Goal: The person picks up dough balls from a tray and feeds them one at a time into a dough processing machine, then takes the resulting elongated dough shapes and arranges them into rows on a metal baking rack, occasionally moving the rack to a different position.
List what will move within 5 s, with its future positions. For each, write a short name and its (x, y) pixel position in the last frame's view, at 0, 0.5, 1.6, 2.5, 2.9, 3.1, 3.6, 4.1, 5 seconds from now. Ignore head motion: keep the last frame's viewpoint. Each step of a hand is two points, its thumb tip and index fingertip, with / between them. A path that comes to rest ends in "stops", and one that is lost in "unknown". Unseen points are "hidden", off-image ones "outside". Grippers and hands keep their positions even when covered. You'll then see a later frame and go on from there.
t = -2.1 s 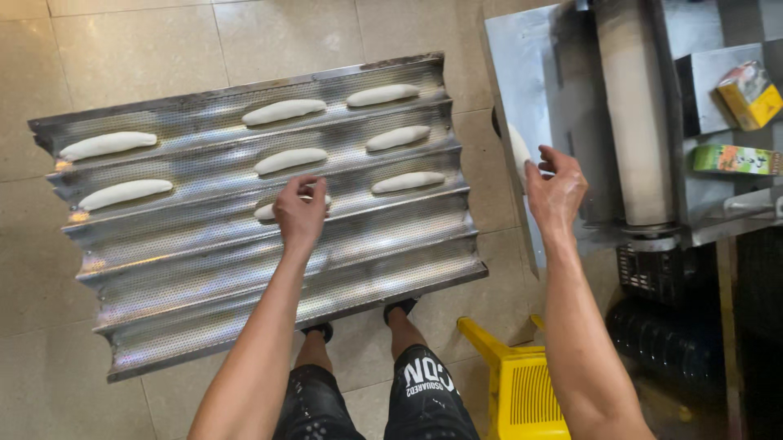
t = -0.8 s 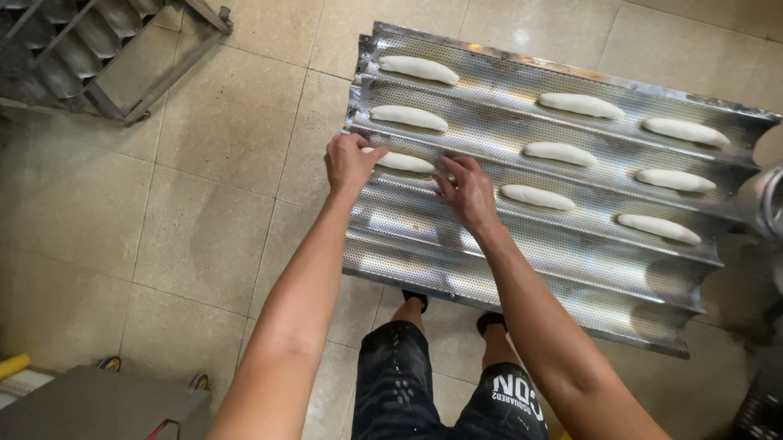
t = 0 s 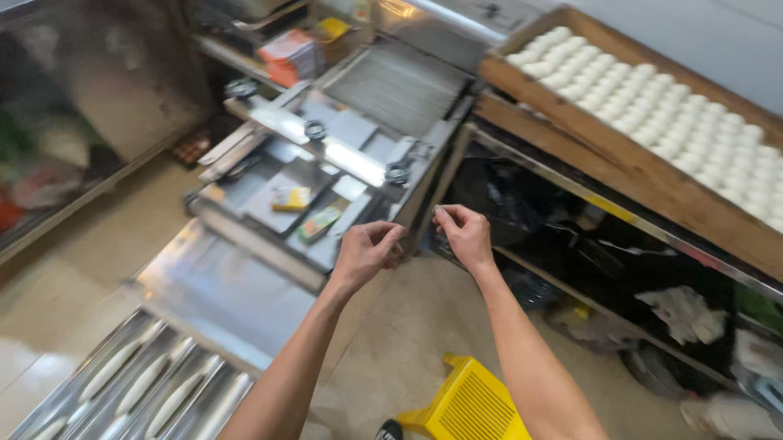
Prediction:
round dough ball: hidden hidden outside (782, 167) (611, 4) (506, 3) (461, 6) hidden hidden
round dough ball: hidden hidden outside outside (578, 18) (500, 9) (466, 18) (461, 18) hidden
round dough ball: hidden hidden hidden (758, 149) (562, 37) (491, 28) (464, 35) (472, 42) hidden
left hand: (400, 228)/(404, 231) (646, 170)/(640, 178) outside outside/(772, 147) (581, 3)/(579, 18) outside/(500, 8) (458, 8)/(466, 19) (450, 27)/(470, 30) outside
right hand: (438, 209)/(437, 210) (666, 185)/(663, 189) outside outside (615, 7)/(611, 5) outside outside outside (572, 11)/(576, 5)

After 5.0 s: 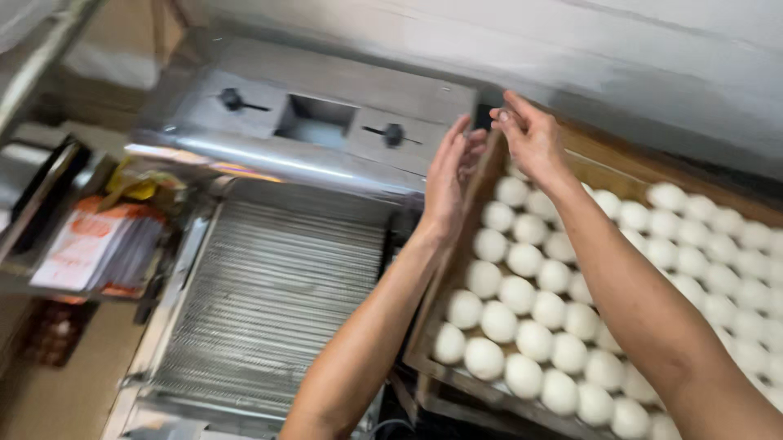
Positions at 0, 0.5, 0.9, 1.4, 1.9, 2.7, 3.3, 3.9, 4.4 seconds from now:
round dough ball: hidden outside outside outside outside (363, 138) hidden hidden hidden
round dough ball: hidden hidden outside outside outside (353, 177) (325, 137) hidden hidden
round dough ball: hidden hidden hidden hidden outside (354, 209) (338, 173) (349, 143) (311, 133)
left hand: (458, 136)/(467, 116) outside outside outside outside (327, 169)/(352, 166) (291, 148)/(324, 135) (307, 143)/(338, 125) (261, 220)/(288, 197)
right hand: (500, 116)/(503, 95) outside outside outside outside (361, 146)/(366, 118) (324, 148)/(324, 124) (342, 139)/(338, 121) (357, 95)/(353, 90)

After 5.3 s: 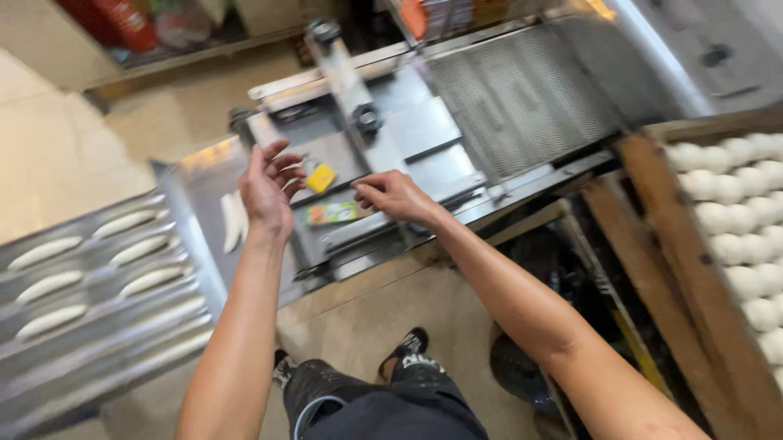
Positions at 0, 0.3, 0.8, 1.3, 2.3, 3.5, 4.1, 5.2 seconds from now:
elongated dough piece: hidden (306, 195) (284, 190) (4, 341) outside stops
elongated dough piece: hidden hidden hidden hidden (194, 205) (41, 308) outside outside
elongated dough piece: hidden hidden hidden hidden hidden (167, 194) (167, 194) outside
left hand: (254, 149)/(285, 146) (175, 228)/(208, 219) (202, 259)/(227, 255) (66, 319)/(87, 316) (51, 322)/(64, 320) (131, 292)/(161, 290) (90, 323)/(87, 327) (22, 347)/(37, 344)
right hand: (361, 186)/(356, 186) (312, 210)/(314, 211) (289, 193)/(307, 174) (80, 329)/(84, 312) (136, 282)/(142, 272) (156, 299)/(159, 281) (237, 210)/(249, 204) (9, 362)/(15, 341)

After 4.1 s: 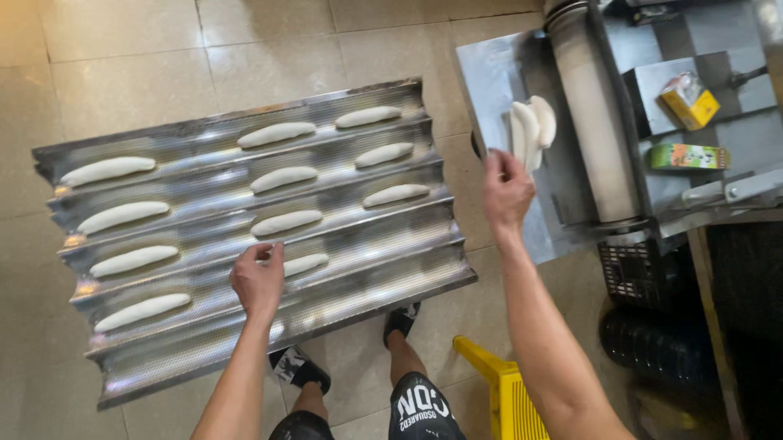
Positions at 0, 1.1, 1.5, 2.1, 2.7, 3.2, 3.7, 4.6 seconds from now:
elongated dough piece: (517, 137) (143, 296) (75, 337) (167, 375) stops
elongated dough piece: (543, 121) hidden hidden (525, 121) (449, 192) (327, 292) (305, 280) (305, 280)
elongated dough piece: hidden hidden hidden hidden (552, 142) (552, 142) (544, 127) (467, 210)
left hand: (280, 243)/(269, 245) (200, 253)/(207, 250) (138, 291)/(116, 294) (381, 221)/(378, 214) (422, 216)/(421, 207) (312, 275)/(306, 279) (377, 227)/(373, 224) (415, 211)/(417, 210)
right hand: (493, 159)/(496, 153) (218, 274)/(215, 250) (196, 294)/(191, 275) (515, 136)/(538, 124) (454, 201)/(448, 182) (349, 281)/(347, 266) (536, 133)/(547, 132) (440, 215)/(434, 201)

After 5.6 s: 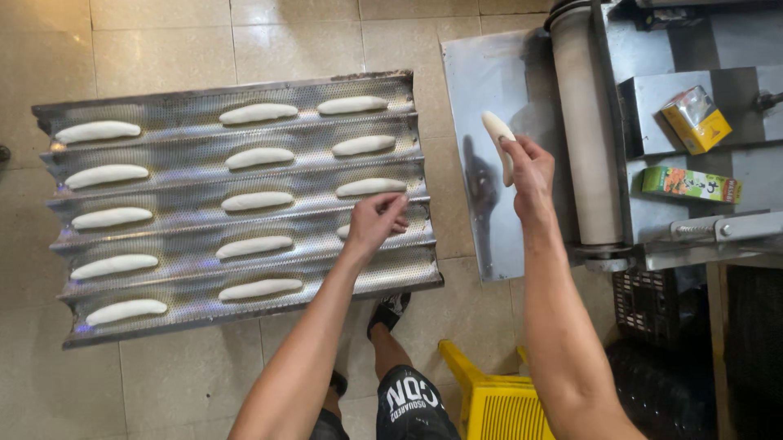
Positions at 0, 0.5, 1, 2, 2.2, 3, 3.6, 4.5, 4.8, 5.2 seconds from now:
elongated dough piece: (502, 143) (383, 232) (389, 258) hidden hidden hidden hidden hidden hidden hidden
perforated metal baguette tray: hidden hidden hidden outside outside outside outside (171, 326) (210, 307) (260, 258)
left hand: (406, 199)/(404, 194) (363, 226)/(363, 225) (331, 236)/(331, 234) outside outside outside outside/(10, 303) (110, 301)/(137, 301) (147, 297)/(164, 296) (198, 296)/(209, 297)
right hand: (501, 141)/(503, 134) (399, 234)/(397, 217) (391, 225)/(391, 215) outside outside outside (186, 270)/(211, 274) (381, 423)/(388, 421) (423, 390)/(429, 392) (463, 294)/(469, 301)

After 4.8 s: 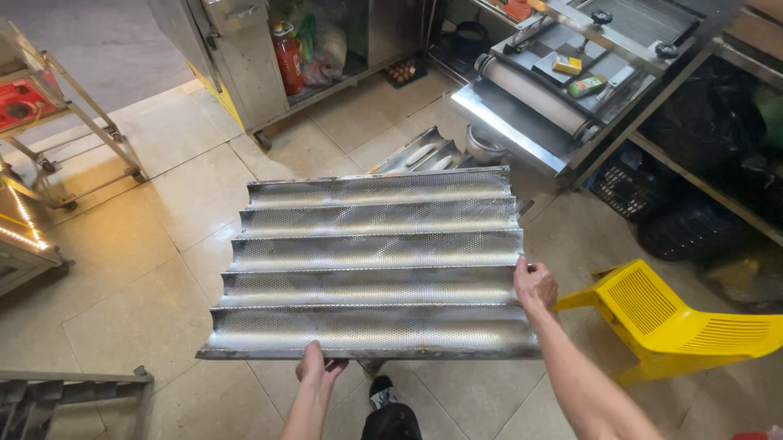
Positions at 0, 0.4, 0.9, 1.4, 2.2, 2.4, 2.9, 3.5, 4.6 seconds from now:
perforated metal baguette tray: (373, 263) (378, 238) (378, 231) (369, 242) hidden hidden hidden hidden hidden
left hand: (314, 340)/(319, 347) (343, 327)/(347, 337) (379, 334)/(386, 343) (386, 316)/(403, 327) (780, 92)/(778, 101) outside outside outside outside
right hand: (521, 254)/(528, 264) (496, 200)/(504, 210) (462, 168)/(470, 175) (457, 180)/(465, 171) outside outside outside outside outside

